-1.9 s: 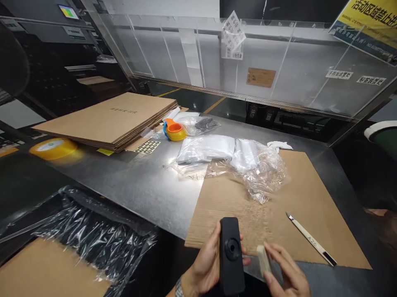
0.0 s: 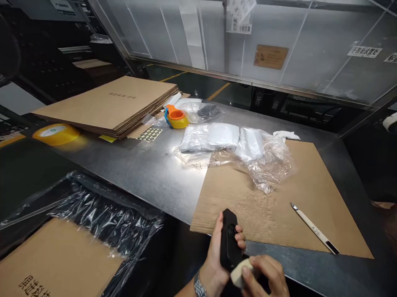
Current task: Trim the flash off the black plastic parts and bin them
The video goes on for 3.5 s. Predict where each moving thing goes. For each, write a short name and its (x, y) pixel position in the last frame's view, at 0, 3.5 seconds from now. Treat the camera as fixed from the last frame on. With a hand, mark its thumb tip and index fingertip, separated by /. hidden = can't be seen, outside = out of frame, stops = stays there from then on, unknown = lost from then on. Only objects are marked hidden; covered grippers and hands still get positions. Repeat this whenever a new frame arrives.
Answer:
black plastic housing: (230, 241) (219, 224)
beige wedge-shaped sanding block: (242, 272) (272, 204)
left hand: (226, 213)/(237, 227) (204, 209)/(213, 195)

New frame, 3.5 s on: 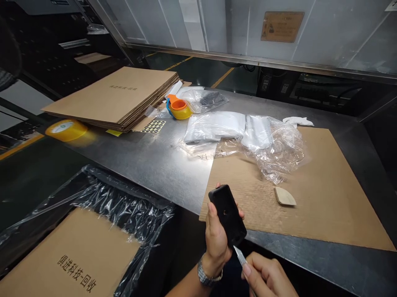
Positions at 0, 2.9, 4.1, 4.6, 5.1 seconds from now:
slim utility knife: hidden (250, 249) (257, 249) (255, 249) (265, 250)
left hand: (212, 201)/(220, 187) (205, 203)/(215, 187) (216, 196)/(230, 192) (215, 199)/(224, 188) (215, 195)/(235, 202)

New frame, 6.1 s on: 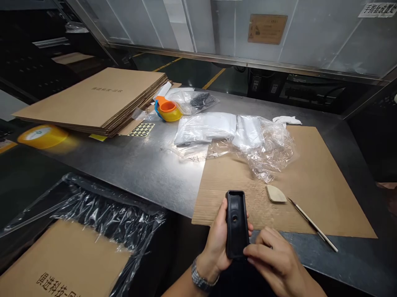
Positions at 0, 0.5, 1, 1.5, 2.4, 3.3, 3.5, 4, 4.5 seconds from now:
black plastic housing: (236, 224) (232, 221) (234, 223) (235, 225) (233, 223) (246, 241) (251, 251) (251, 255) (249, 250)
left hand: (227, 200)/(249, 216) (221, 198)/(242, 208) unknown
right hand: (254, 254)/(244, 256) (262, 254)/(260, 267) (246, 249)/(250, 266) (249, 255)/(255, 266) (247, 246)/(250, 261) (238, 253)/(250, 247) (249, 231)/(255, 208) (254, 225)/(251, 221) (259, 224)/(255, 217)

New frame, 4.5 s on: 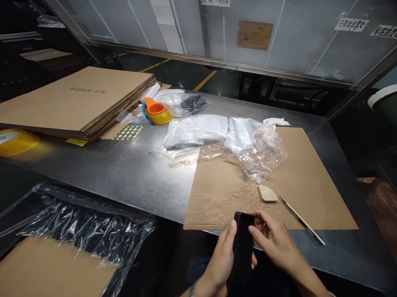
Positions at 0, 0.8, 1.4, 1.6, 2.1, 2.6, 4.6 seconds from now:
black plastic housing: (242, 251) (237, 242) (233, 233) (233, 227) (244, 200) (240, 192) hidden
left hand: (234, 219)/(253, 236) (228, 213)/(250, 233) (223, 205)/(245, 223) (222, 202)/(244, 221) (237, 188)/(230, 180) (233, 187)/(232, 176) (229, 204)/(232, 202)
right hand: (251, 225)/(248, 217) (251, 268)/(247, 223) (247, 260)/(240, 216) (253, 234)/(245, 212) (262, 157)/(261, 157) (258, 156)/(259, 156) unknown

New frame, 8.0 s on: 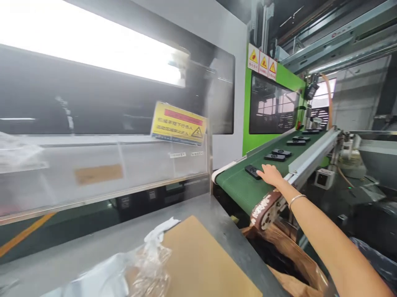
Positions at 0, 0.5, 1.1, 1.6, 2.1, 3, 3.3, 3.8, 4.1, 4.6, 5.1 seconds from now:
black plastic housing: (253, 172) outside hidden hidden hidden hidden hidden hidden hidden hidden hidden
right hand: (259, 170)/(260, 165) outside outside unknown

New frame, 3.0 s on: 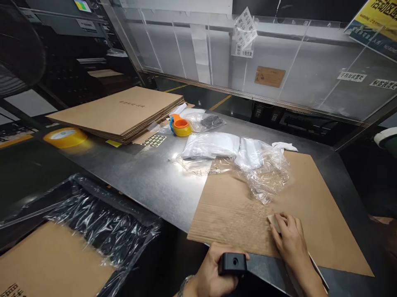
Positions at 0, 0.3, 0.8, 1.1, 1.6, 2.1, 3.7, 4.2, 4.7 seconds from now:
beige wedge-shaped sanding block: (274, 222) (279, 223) (279, 223) (279, 223) (279, 223) (274, 222) (254, 235) hidden hidden
black plastic housing: (233, 265) (237, 271) (237, 274) (240, 278) (244, 280) (240, 264) (239, 260) (238, 245) (226, 239)
left hand: (235, 283)/(249, 269) (239, 293)/(238, 288) outside/(229, 283) outside/(231, 289) outside (239, 291)/(255, 269) (231, 227)/(255, 239) (236, 221)/(247, 220) (223, 215)/(236, 226)
right hand: (273, 224)/(273, 215) (259, 277)/(248, 260) (253, 293)/(250, 278) outside/(245, 274) (265, 285)/(245, 259) (278, 228)/(274, 217) (259, 245)/(254, 223) unknown

